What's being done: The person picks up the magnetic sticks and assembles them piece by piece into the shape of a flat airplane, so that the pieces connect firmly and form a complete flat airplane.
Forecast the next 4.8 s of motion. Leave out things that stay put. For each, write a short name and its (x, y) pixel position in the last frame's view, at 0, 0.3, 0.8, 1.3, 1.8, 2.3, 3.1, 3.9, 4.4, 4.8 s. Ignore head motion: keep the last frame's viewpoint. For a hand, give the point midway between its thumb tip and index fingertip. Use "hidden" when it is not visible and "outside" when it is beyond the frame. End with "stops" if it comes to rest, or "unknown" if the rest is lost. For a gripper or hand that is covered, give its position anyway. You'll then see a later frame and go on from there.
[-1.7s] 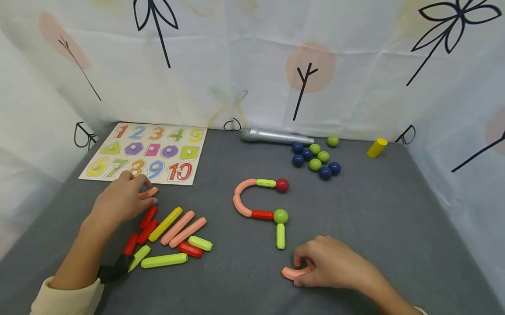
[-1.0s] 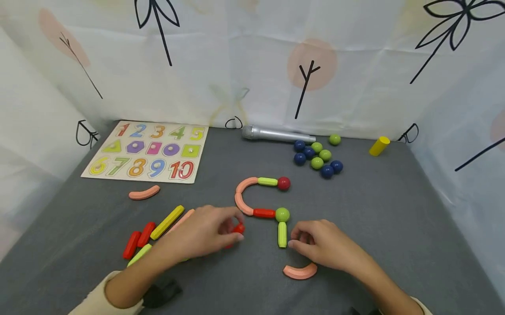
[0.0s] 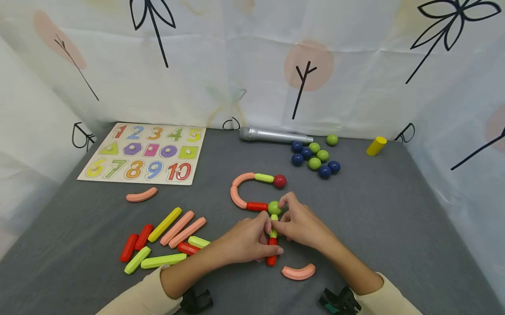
curved pink magnetic stick: (299, 274) (299, 274) (296, 275) (291, 273) (285, 280) (276, 285) stops
left hand: (274, 245) (273, 244) (270, 250) (274, 259) (274, 262) (272, 260) (271, 266) (261, 252) (263, 254) (273, 260)
right hand: (275, 217) (280, 235) (286, 280) (297, 280) (295, 292) (284, 304) (285, 304) (287, 304) (289, 303) (282, 300)

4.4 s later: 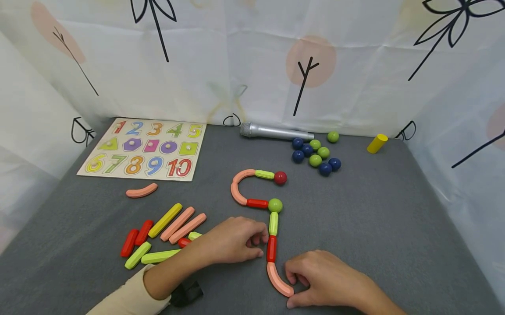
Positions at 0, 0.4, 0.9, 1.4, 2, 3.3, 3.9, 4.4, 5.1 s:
short red magnetic stick: (272, 249) (272, 249) (260, 257) (253, 255) stops
curved pink magnetic stick: (276, 282) (277, 281) (287, 277) (283, 253) (276, 254) stops
long yellow magnetic stick: (165, 220) (165, 220) (165, 220) (165, 220) (165, 220) (164, 220) (257, 228) (287, 231) (291, 230)
left hand: (263, 251) (273, 257) (262, 265) (266, 243) (273, 239) (170, 216) (258, 219) (281, 224) (279, 241)
right hand: (289, 299) (282, 296) (295, 286) (291, 266) (283, 269) (285, 256) (280, 227) (280, 222) (286, 221)

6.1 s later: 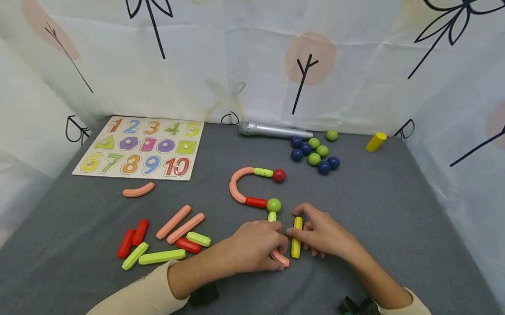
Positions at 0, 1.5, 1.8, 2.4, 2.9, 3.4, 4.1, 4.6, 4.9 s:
long yellow magnetic stick: (297, 237) (296, 234) (296, 235) (297, 227) (300, 228) stops
dark blue magnetic ball: (324, 167) (296, 263) (295, 265) (298, 256) (299, 256) (298, 258) (299, 255) (301, 252) (301, 251)
left hand: (279, 265) (280, 266) (281, 268) (289, 265) (284, 260) (266, 233) (271, 242) stops
right hand: (290, 225) (292, 271) (292, 241) (289, 230) (292, 229) (288, 246) (293, 260) (295, 256) (294, 254)

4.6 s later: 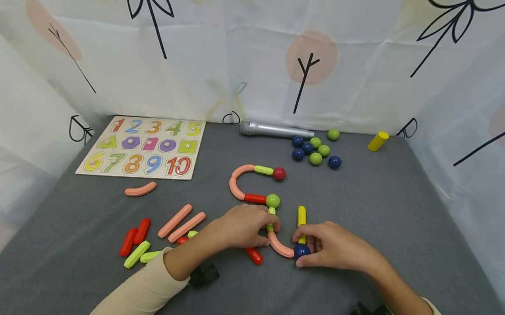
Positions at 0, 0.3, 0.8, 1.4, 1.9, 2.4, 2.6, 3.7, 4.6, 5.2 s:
short red magnetic stick: (253, 255) (253, 255) (253, 255) (253, 255) (253, 255) (253, 255) (253, 255) (253, 255) (256, 253) (269, 241)
curved pink magnetic stick: (279, 248) (279, 247) (278, 247) (279, 248) (279, 249) (279, 248) (279, 249) (279, 249) (289, 260) (289, 264)
left hand: (272, 241) (272, 241) (272, 241) (274, 240) (273, 239) (272, 242) (273, 243) (270, 241) (258, 259) (271, 250)
right hand: (295, 256) (295, 254) (294, 256) (295, 258) (296, 259) (295, 262) (294, 264) (286, 264) (297, 272) (295, 275)

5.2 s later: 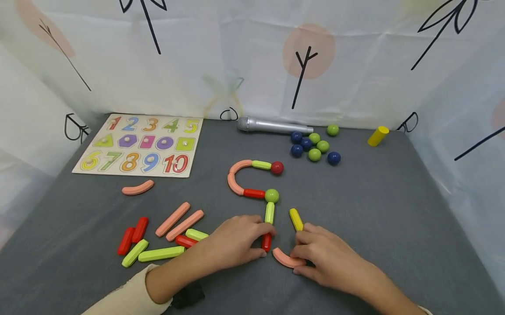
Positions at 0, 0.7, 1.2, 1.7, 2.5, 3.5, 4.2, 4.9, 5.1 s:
curved pink magnetic stick: (287, 262) (274, 268) (275, 268) (276, 266) (285, 266) (295, 277) (280, 277) (287, 277) (287, 277)
long yellow magnetic stick: (297, 222) (294, 227) (292, 227) (292, 227) (292, 227) (298, 234) (291, 234) stops
dark blue magnetic ball: (297, 151) (297, 151) (296, 151) (289, 178) (271, 243) (274, 257) (264, 257) stops
left hand: (269, 248) (267, 245) (293, 161) unknown
right hand: (294, 272) (281, 280) (282, 281) (281, 282) (291, 280) (300, 288) (290, 288) (289, 232) (288, 225)

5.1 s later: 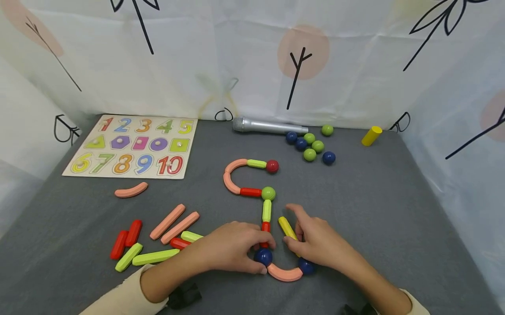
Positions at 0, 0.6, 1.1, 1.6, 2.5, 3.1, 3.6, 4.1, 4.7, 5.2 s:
hook-shaped assembly of magnetic sticks and balls: (251, 192) (251, 192) (251, 192) (253, 195) (245, 206) (245, 211) stops
long yellow magnetic stick: (290, 234) (307, 234) (304, 233) (304, 235) (304, 242) (307, 248) stops
dark blue magnetic ball: (264, 257) (263, 258) (264, 258) (265, 278) stops
short lime-green magnetic stick: (192, 237) (192, 237) (192, 237) (192, 237) (193, 244) (191, 243) (191, 243) (191, 242) (207, 236) (264, 158)
short red magnetic stick: (181, 243) (181, 243) (181, 243) (181, 243) (183, 252) (181, 249) (181, 249) (182, 243) (192, 248) (229, 201)
left hand: (269, 263) (269, 264) (269, 265) (262, 205) (250, 182) (244, 179) (193, 179) (189, 246) (198, 251) (233, 206)
right hand: (285, 225) (300, 217) (293, 224) (292, 226) (293, 232) (296, 239) (293, 221) (211, 231) (204, 241) (260, 154)

